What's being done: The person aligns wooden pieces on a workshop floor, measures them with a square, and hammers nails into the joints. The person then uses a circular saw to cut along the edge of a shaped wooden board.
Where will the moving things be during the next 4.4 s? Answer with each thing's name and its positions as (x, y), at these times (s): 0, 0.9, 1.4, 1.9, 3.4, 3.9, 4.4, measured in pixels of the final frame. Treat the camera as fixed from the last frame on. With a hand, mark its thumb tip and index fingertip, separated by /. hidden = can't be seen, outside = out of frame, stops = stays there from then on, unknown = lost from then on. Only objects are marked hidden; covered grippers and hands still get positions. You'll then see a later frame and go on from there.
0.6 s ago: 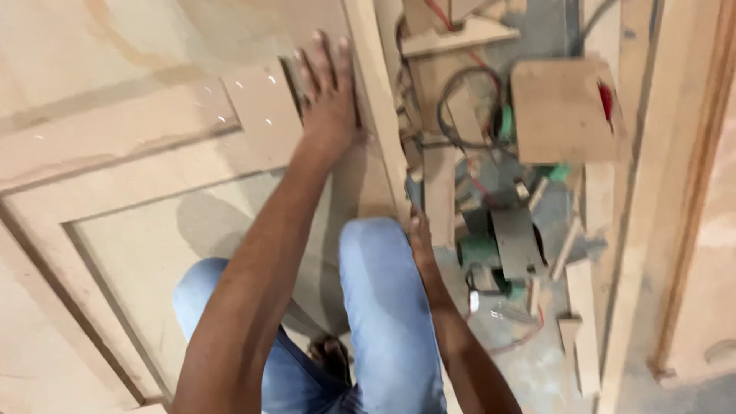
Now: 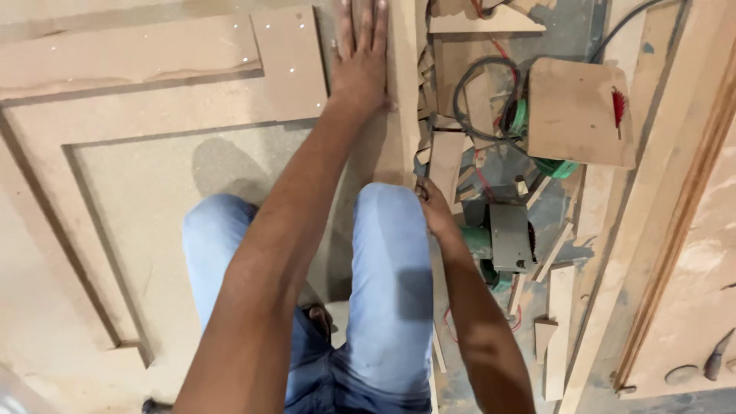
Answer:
long brown wooden strip: (366, 98) (361, 56) (367, 64) (363, 46) (365, 33) outside outside
left hand: (392, 112)/(381, 6) (389, 129)/(378, 27) (390, 139)/(384, 36) (385, 129)/(384, 32) (290, 131)/(301, 85) (278, 119)/(299, 84) (282, 117)/(295, 82)
right hand: (409, 193)/(411, 184) (387, 157)/(402, 95) (392, 153)/(402, 91) (393, 151)/(404, 89) (396, 150)/(390, 74) (396, 153)/(390, 73) (390, 154)/(385, 74)

